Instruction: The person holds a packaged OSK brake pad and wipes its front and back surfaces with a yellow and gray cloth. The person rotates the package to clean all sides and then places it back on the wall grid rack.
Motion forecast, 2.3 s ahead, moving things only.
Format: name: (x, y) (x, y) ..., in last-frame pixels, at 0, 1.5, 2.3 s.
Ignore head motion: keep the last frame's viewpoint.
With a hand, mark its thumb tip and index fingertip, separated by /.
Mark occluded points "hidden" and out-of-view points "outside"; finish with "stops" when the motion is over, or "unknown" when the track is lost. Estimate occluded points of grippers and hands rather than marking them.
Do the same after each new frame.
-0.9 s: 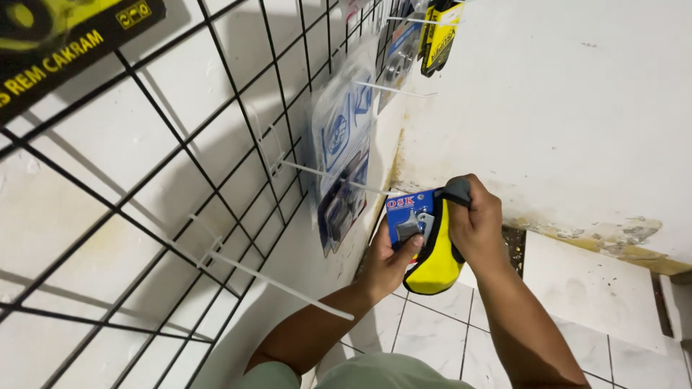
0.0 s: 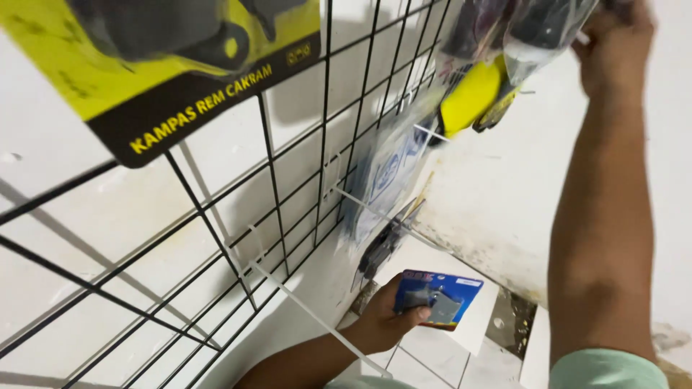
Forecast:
blue OSK brake pad package: (437, 299) (494, 271) (513, 240)
yellow and gray cloth: (479, 95) (495, 95) (495, 95)
left hand: (424, 314)/(429, 287) (469, 310)/(481, 260) (480, 273)/(496, 236)
right hand: (593, 19)/outside (492, 304)/(494, 287) (511, 275)/(548, 241)

